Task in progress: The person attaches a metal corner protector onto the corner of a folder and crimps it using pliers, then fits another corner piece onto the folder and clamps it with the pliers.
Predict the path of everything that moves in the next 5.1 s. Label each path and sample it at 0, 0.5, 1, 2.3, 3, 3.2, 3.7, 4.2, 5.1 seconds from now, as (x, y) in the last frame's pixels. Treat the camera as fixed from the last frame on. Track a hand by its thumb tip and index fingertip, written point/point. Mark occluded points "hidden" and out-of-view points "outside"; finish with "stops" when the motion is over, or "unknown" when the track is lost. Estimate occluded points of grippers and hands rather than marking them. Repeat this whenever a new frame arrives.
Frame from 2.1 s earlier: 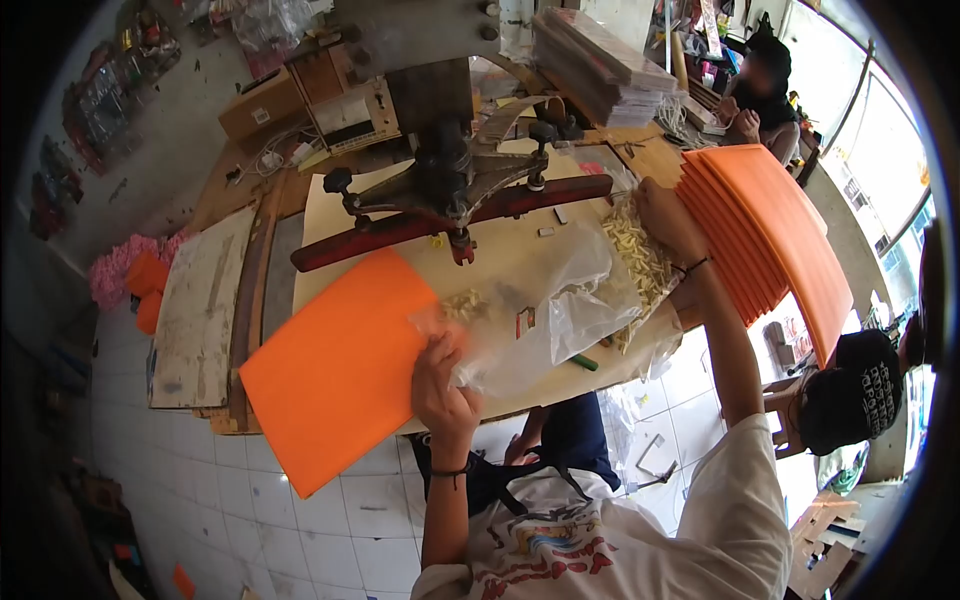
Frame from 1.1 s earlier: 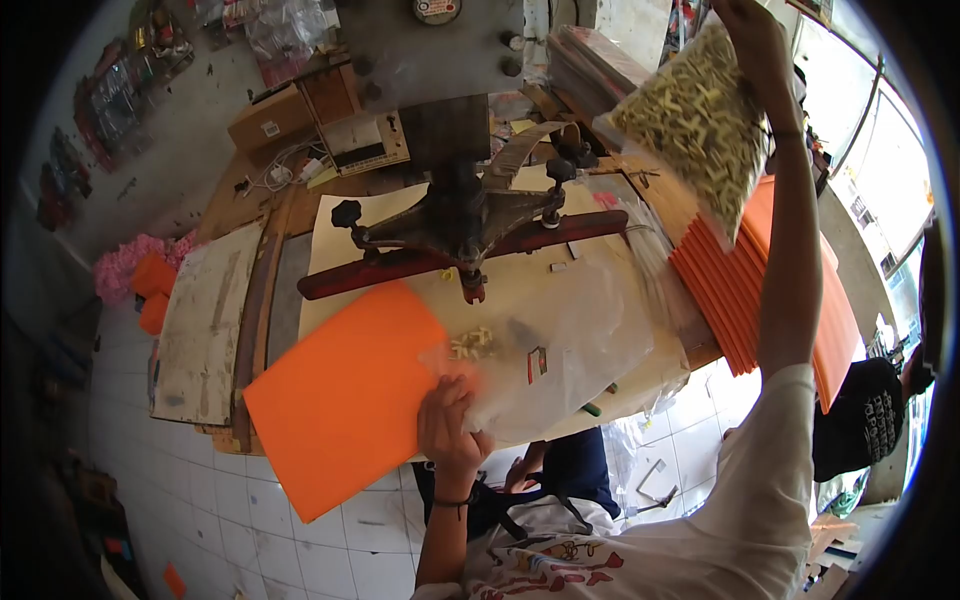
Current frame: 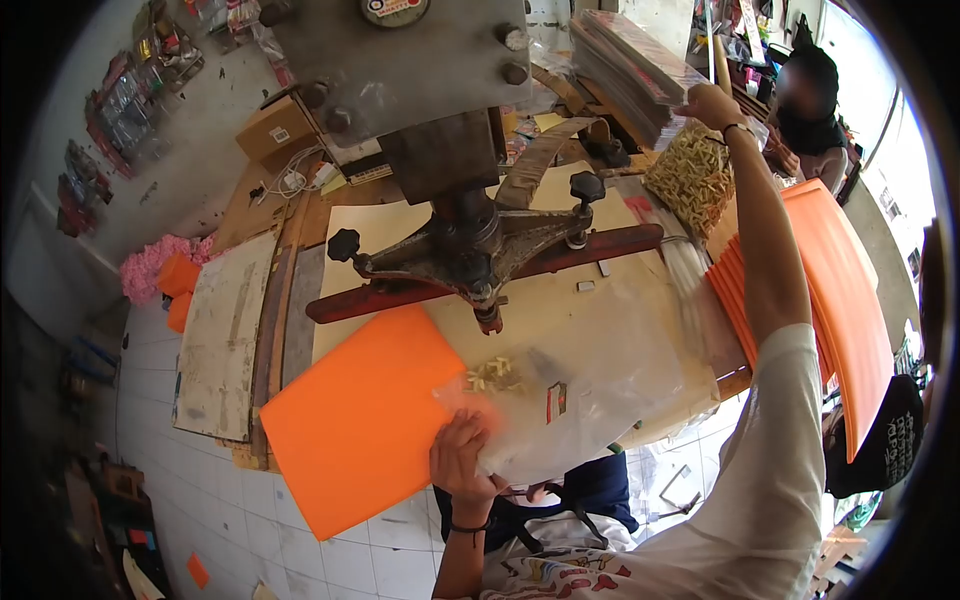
clear bag full of gold corner pieces: (691, 178) (693, 166) (702, 191) (702, 206) stops
nearly empty translucent plastic bag: (567, 387) (565, 388) (565, 388) (675, 374) (676, 323) (670, 320) (670, 320) (673, 316) (676, 342)
left hand: (515, 450)/(484, 436) (502, 456)/(484, 434) (507, 453)/(483, 434) (610, 373)/(628, 343) (614, 325)/(623, 296) (615, 327)/(623, 300) (608, 331)/(611, 313) (608, 325)/(612, 310) (605, 326)/(622, 313)
right hand: (675, 110)/(695, 106) (699, 119)/(708, 108) (732, 159)/(733, 154) (675, 439)/(681, 399) (678, 343)/(680, 318) (676, 343)/(677, 319) (676, 339)/(677, 318) (682, 339)/(683, 318) (693, 401)/(692, 383)

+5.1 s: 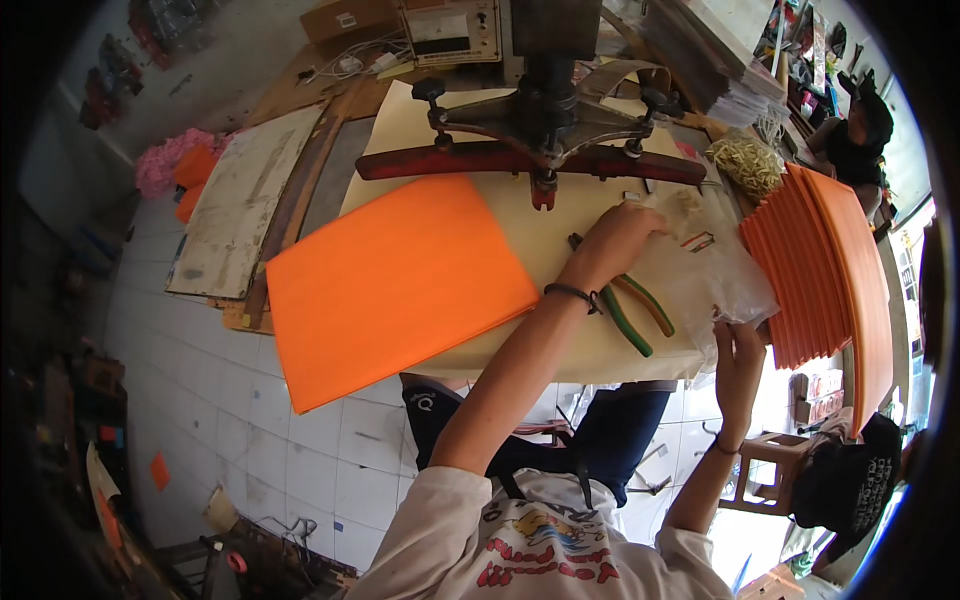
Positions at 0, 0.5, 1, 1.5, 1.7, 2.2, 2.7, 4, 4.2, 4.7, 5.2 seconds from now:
orange folder: (398, 285) (398, 285) (398, 285) (398, 286) (399, 286) (395, 306) (396, 310) (394, 306) (393, 304) stops
gold metal corner protector: hidden hidden hidden (602, 394) (574, 354) (559, 334) (570, 345) (547, 321) (549, 319) stops
left hand: (648, 232)/(665, 225) (651, 321)/(669, 301) (381, 411)/(383, 396) (370, 369)/(408, 367) (365, 359)/(398, 360) (387, 401)/(431, 394) (414, 423)/(448, 384) (431, 426)/(465, 379) (436, 426)/(464, 372) (425, 424)/(464, 366) (414, 413)/(455, 355)
right hand: (721, 325)/(722, 309) (707, 396)/(692, 387) (667, 404)/(653, 395) (599, 405)/(595, 379) (573, 366)/(572, 352) (559, 340)/(561, 330) (567, 356)/(563, 337) (544, 334)/(543, 315) (546, 330)/(544, 313) (554, 328)/(550, 310) (555, 328)/(551, 313)

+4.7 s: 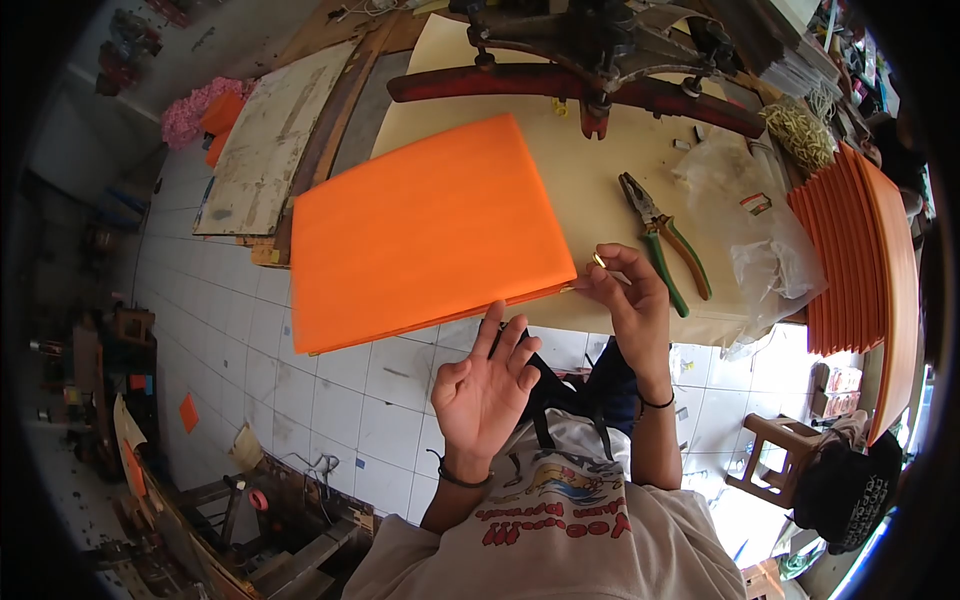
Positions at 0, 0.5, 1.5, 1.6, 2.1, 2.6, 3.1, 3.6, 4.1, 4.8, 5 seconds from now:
orange folder: (430, 232) (419, 230) (443, 225) (444, 225) (435, 229) (433, 248) (429, 252) (426, 254) (435, 249) stops
gold metal corner protector: (598, 261) (602, 261) (601, 262) (601, 263) (599, 262) (598, 286) (573, 312) (579, 324) (571, 328) (559, 327) (560, 325)
left hand: (457, 364)/(502, 304) (447, 352)/(493, 291) (436, 346)/(498, 294) (439, 347)/(499, 294) (438, 283)/(484, 251) (478, 303)/(499, 278) (489, 315)/(510, 296) stops
right hand: (599, 270)/(596, 252) (601, 271)/(597, 255) (603, 273)/(597, 253) (602, 273)/(595, 254) (597, 274)/(594, 258) (595, 299)/(598, 276) (576, 329)/(579, 314) (574, 335)/(578, 319) (576, 339)/(578, 324) (555, 337)/(565, 314) (553, 337)/(567, 312)

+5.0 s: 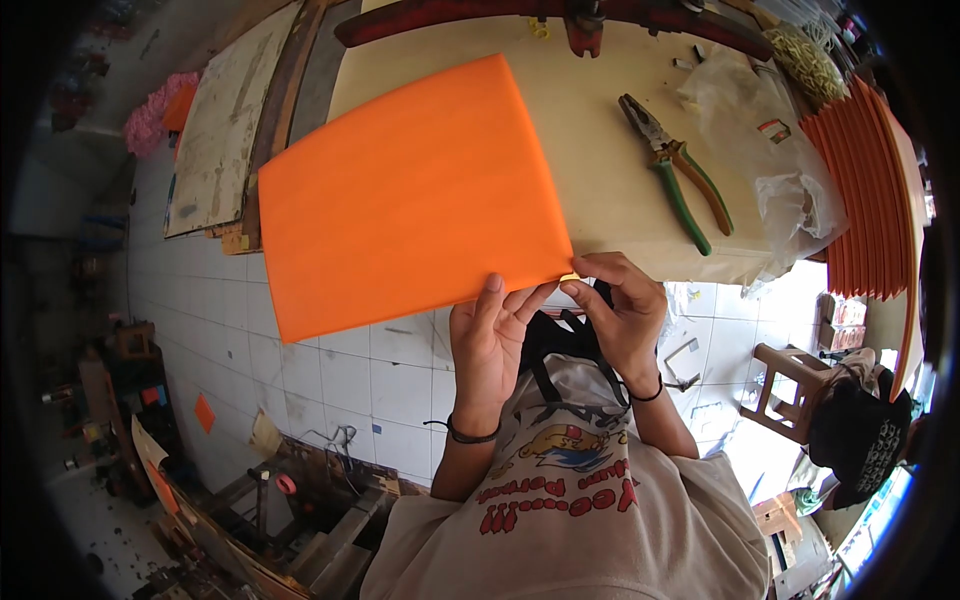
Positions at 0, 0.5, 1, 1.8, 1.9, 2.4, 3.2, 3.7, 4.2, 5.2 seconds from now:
gold metal corner protector: (570, 276) (576, 270) (572, 271) (571, 256) (571, 257) (562, 256) (556, 276) (546, 302) stops
left hand: (488, 277)/(514, 253) (490, 276)/(514, 252) (489, 273)/(519, 252) (501, 262)/(518, 238) (510, 257)/(523, 235) (512, 262)/(522, 244) (497, 273)/(514, 261) (482, 296)/(500, 316) (472, 297)/(497, 322) (472, 304)/(509, 317)
right hand: (563, 290)/(577, 260) (568, 290)/(575, 254) (569, 284)/(574, 258) (574, 270)/(579, 248) (574, 269)/(579, 249) (564, 271)/(568, 258) (589, 277)/(597, 250) (581, 308)/(577, 280) (559, 314)/(560, 280) (669, 195)/(692, 150)

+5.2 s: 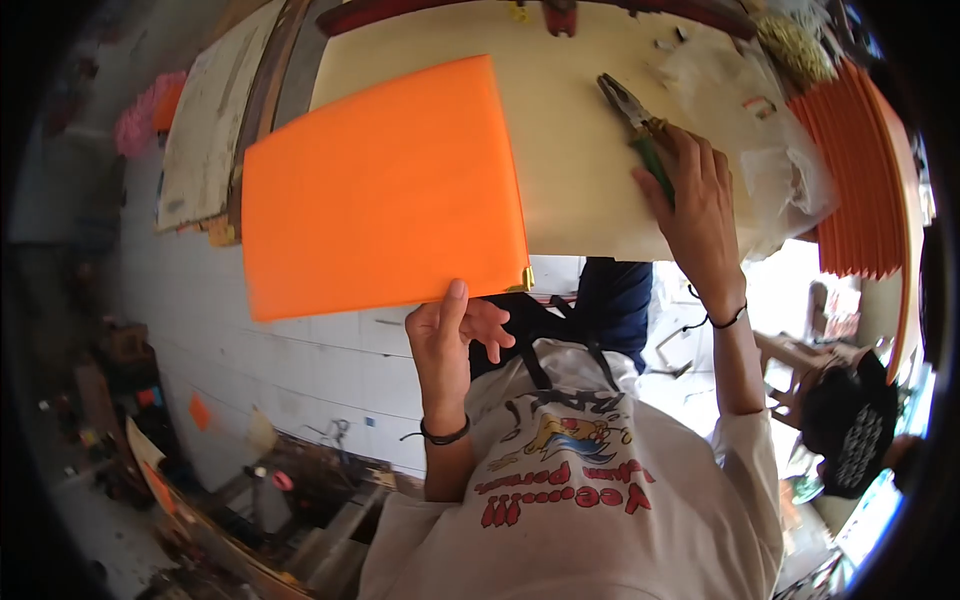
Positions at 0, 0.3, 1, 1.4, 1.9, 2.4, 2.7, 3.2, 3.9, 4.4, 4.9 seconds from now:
orange folder: (389, 195) (359, 215) (337, 201) (352, 205) stops
green-handled pliers: (648, 136) (667, 169) (592, 290) (586, 298) (580, 293) (582, 297) (581, 302) (578, 299) (579, 290) (574, 290) (572, 285)
gold metal corner protector: (526, 280) (501, 303) (457, 279) (459, 281) (476, 284) stops
left hand: (451, 284)/(489, 297) (427, 291)/(461, 288) (442, 291)/(439, 275) (446, 282)/(440, 274) (435, 278)/(438, 272) stops
right hand: (651, 171)/(672, 125) (674, 203)/(673, 204) (618, 345)/(577, 334) (616, 331)/(563, 292) (616, 321)/(551, 292) (627, 331)/(554, 287) (626, 333)/(555, 311) (618, 327)/(553, 312) (621, 305)/(560, 300) (614, 307)/(550, 297) (614, 306)/(545, 296)

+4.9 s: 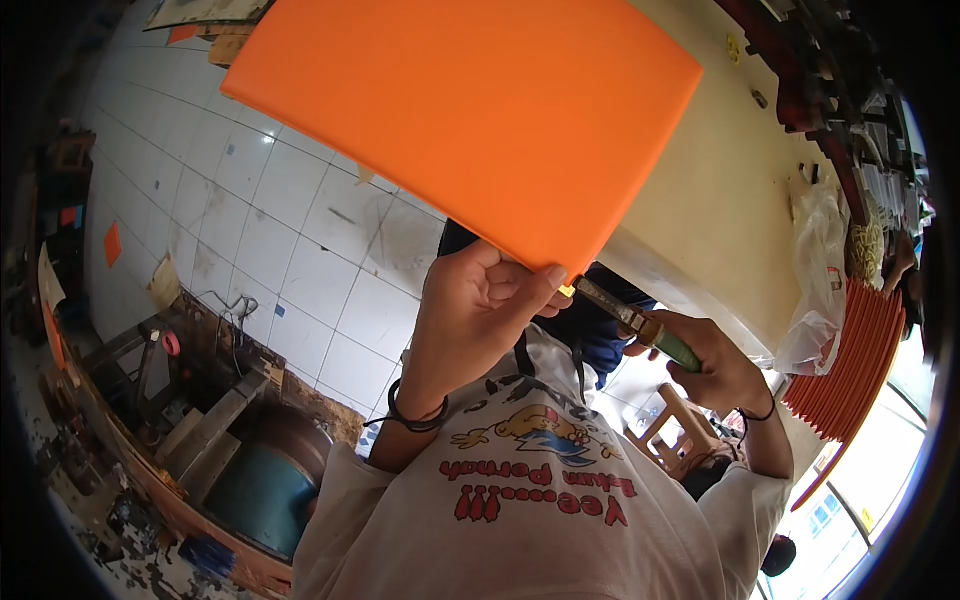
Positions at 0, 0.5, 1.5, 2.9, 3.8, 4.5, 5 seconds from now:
orange folder: (478, 106) (477, 105) (512, 78) (601, 179) (591, 179) (583, 180) (561, 196)
green-handled pliers: (642, 325) (641, 324) (672, 339) (728, 358) (692, 371) (695, 370) (715, 369)
gold metal corner protector: (570, 288) (567, 289) (575, 289) (718, 301) (705, 296) (709, 293) (724, 291)
left hand: (560, 269)/(557, 260) (555, 269)/(553, 257) (476, 188)/(475, 172) (681, 290)/(699, 272) (685, 292)/(696, 266) (687, 294)/(694, 264) (703, 302)/(708, 261)
right hand: (677, 371)/(631, 333) (676, 364)/(638, 336) (645, 395)/(647, 344) (697, 404)/(698, 364) (678, 418)/(676, 371) (683, 430)/(676, 373) (685, 434)/(678, 384)

